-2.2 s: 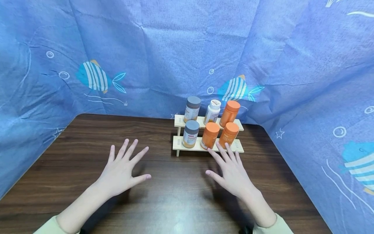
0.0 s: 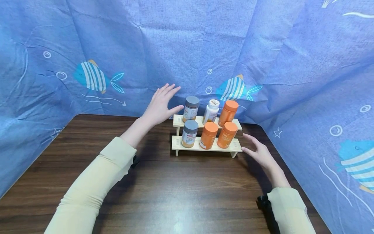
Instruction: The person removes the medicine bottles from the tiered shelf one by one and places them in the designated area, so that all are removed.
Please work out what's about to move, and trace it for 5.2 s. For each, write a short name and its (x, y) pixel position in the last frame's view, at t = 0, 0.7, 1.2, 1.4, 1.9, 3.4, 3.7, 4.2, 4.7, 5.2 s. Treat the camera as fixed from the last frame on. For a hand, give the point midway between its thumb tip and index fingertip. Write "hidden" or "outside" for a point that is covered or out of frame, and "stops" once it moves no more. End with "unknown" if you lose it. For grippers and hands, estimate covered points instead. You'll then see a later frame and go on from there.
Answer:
gray-capped medicine bottle: (191, 109) (191, 109) (191, 109) (191, 109) (191, 109) (162, 113) (158, 116) (155, 122) (154, 125) (155, 125)
left hand: (181, 97) (189, 97) (191, 100) (191, 101) (190, 101) (159, 105) (154, 109) (151, 115) (151, 119) (151, 118)

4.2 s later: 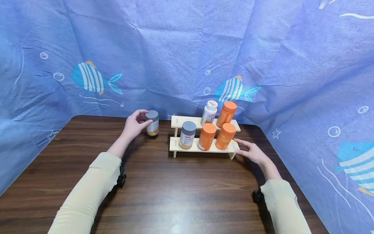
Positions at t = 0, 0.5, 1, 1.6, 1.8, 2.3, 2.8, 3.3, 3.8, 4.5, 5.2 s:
left hand: (149, 116) (149, 119) (149, 119) (151, 111) (154, 109) (164, 100) (180, 92) (196, 92) (206, 97) (213, 102) (216, 104)

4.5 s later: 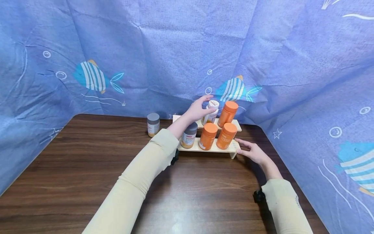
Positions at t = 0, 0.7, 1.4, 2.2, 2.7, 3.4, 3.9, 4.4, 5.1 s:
white medicine bottle: (211, 112) (211, 113) (206, 109) (196, 100) (183, 98) (161, 96) (145, 100) (137, 109) (136, 121)
left hand: (215, 102) (217, 103) (211, 98) (200, 88) (186, 84) (162, 82) (145, 88) (137, 99) (134, 113)

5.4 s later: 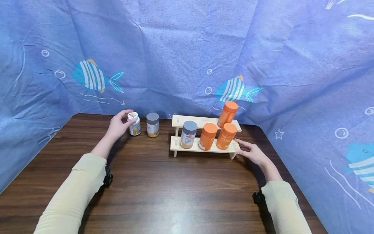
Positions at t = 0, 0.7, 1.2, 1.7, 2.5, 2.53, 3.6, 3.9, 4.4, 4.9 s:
left hand: (133, 115) (132, 115) (131, 112) (136, 108) (154, 99) (155, 99) (190, 91) (199, 91) (210, 94) (220, 98)

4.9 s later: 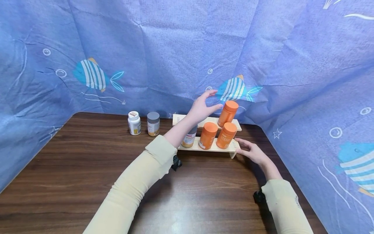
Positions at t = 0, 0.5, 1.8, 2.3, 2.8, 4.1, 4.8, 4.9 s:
orange medicine bottle: (228, 113) (228, 113) (228, 113) (228, 114) (226, 113) (212, 99) (199, 97) (196, 97)
left hand: (221, 97) (228, 101) (233, 106) (232, 106) (230, 105) (216, 87) (201, 85) (199, 85)

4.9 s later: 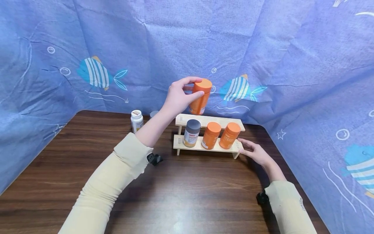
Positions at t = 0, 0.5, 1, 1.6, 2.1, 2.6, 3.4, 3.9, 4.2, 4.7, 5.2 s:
orange medicine bottle: (200, 97) (185, 97) (169, 98) (149, 103) (129, 105) (118, 106) (116, 113) (118, 118) stops
left hand: (203, 85) (187, 86) (168, 88) (146, 94) (124, 97) (112, 98) (112, 105) (113, 111) (112, 112) (112, 111) (117, 108)

